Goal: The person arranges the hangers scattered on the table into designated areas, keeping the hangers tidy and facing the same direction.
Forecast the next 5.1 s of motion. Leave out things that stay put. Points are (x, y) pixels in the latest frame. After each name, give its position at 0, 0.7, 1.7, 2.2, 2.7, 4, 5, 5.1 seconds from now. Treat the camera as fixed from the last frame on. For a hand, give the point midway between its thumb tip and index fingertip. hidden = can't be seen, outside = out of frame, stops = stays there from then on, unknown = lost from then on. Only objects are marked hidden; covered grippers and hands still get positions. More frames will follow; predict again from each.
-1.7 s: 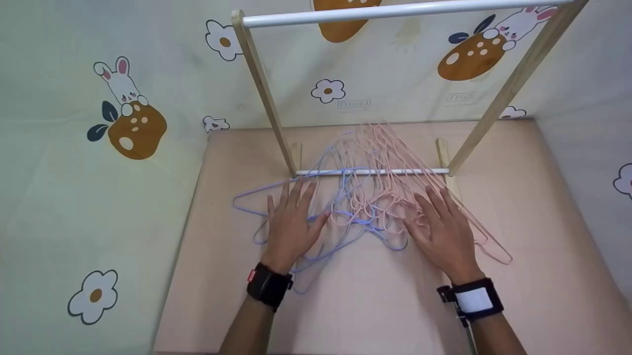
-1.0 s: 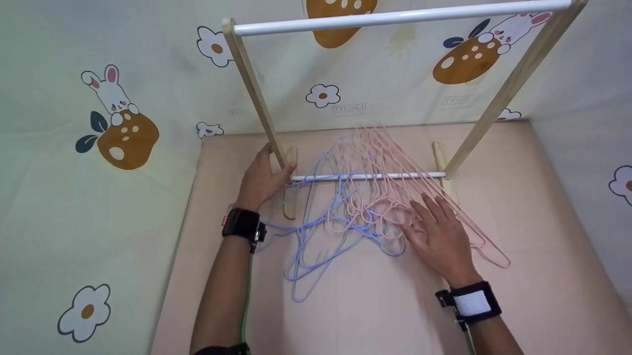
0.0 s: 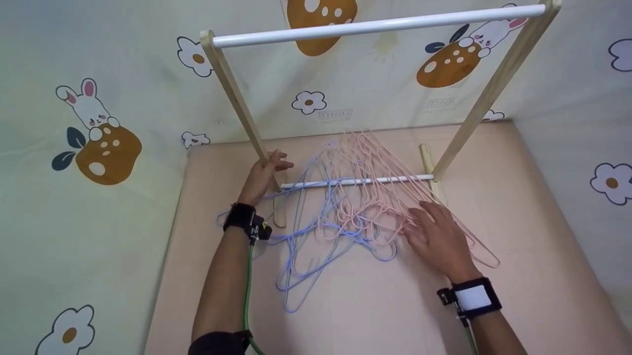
pink hanger: (427, 207) (427, 207) (428, 206) (429, 207) (425, 211) (449, 195) (485, 141) (489, 134)
right hand: (404, 223) (407, 221) (408, 222) (417, 222) (400, 229) (444, 181) (477, 114) (484, 105)

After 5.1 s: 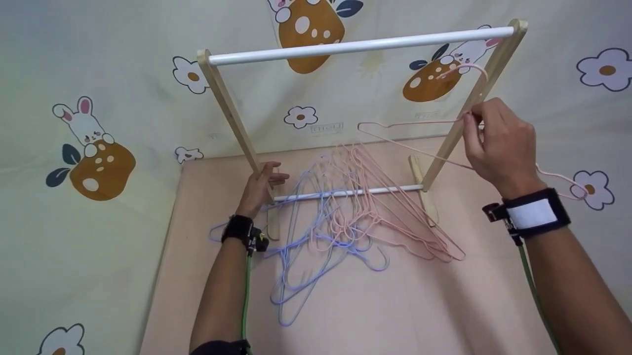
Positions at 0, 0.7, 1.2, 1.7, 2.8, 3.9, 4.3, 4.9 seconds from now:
pink hanger: (471, 145) (485, 112) (480, 116) (478, 115) (460, 114) stops
right hand: (465, 118) (500, 72) (492, 81) (487, 88) (459, 149) (381, 220) stops

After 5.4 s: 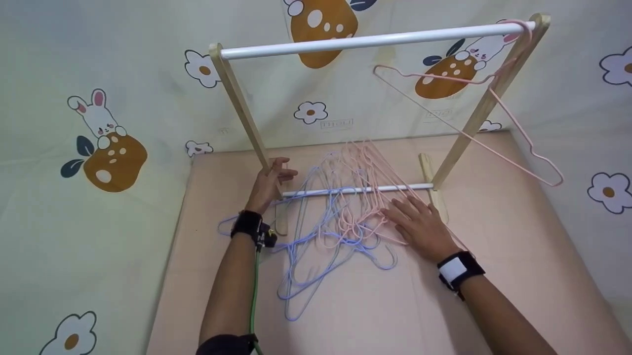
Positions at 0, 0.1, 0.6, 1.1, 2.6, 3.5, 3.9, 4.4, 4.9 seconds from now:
pink hanger: (412, 206) (412, 206) (413, 207) (414, 207) (424, 206) (420, 208) (422, 205) (430, 197) (453, 164)
right hand: (387, 221) (386, 221) (386, 222) (383, 223) (393, 241) (406, 218) (411, 199) (419, 183) (443, 146)

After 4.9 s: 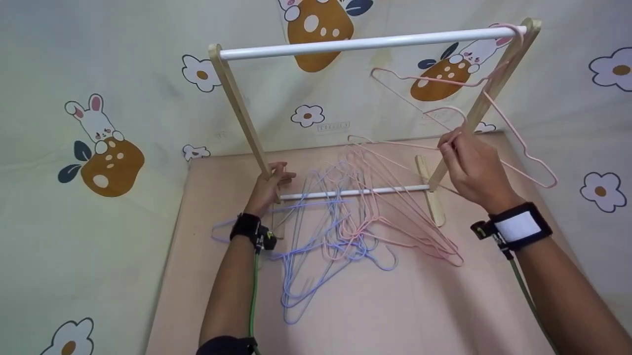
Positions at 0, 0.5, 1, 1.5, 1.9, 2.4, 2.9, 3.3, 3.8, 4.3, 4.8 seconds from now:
pink hanger: (449, 166) (473, 124) (478, 110) (470, 116) (469, 119) (462, 117) (455, 116) stops
right hand: (439, 148) (476, 92) (491, 68) (483, 74) (481, 78) (486, 87) (471, 108) (434, 142) (400, 179) (386, 200) (376, 211)

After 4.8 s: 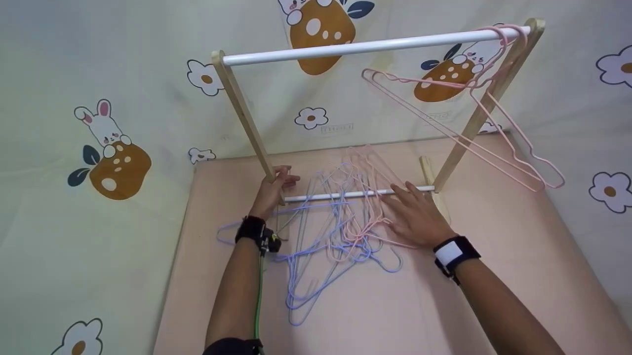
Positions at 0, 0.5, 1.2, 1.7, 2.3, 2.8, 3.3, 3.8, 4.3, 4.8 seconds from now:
pink hanger: (409, 215) (409, 215) (412, 214) (416, 214) (418, 213) (419, 212) (419, 211) (418, 206) (419, 198) (432, 177)
right hand: (381, 212) (380, 213) (386, 216) (391, 219) (393, 214) (394, 207) (399, 196) (398, 192) (407, 178) (422, 151)

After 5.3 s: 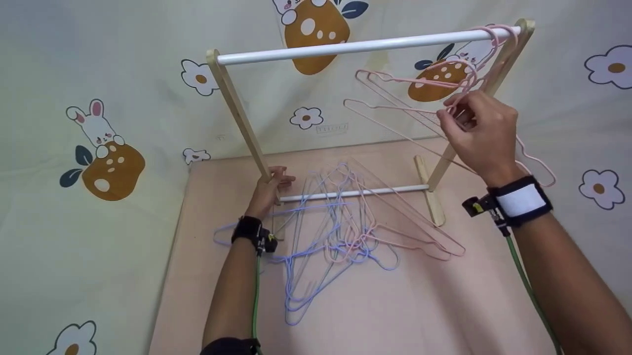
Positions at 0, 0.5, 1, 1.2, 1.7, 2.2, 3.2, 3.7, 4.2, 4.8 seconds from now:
pink hanger: (444, 136) (456, 113) (460, 111) (456, 116) (454, 120) (446, 116) stops
right hand: (442, 108) (465, 77) (468, 70) (466, 74) (464, 81) (466, 88) (403, 156) (372, 205) (360, 229) (352, 239)

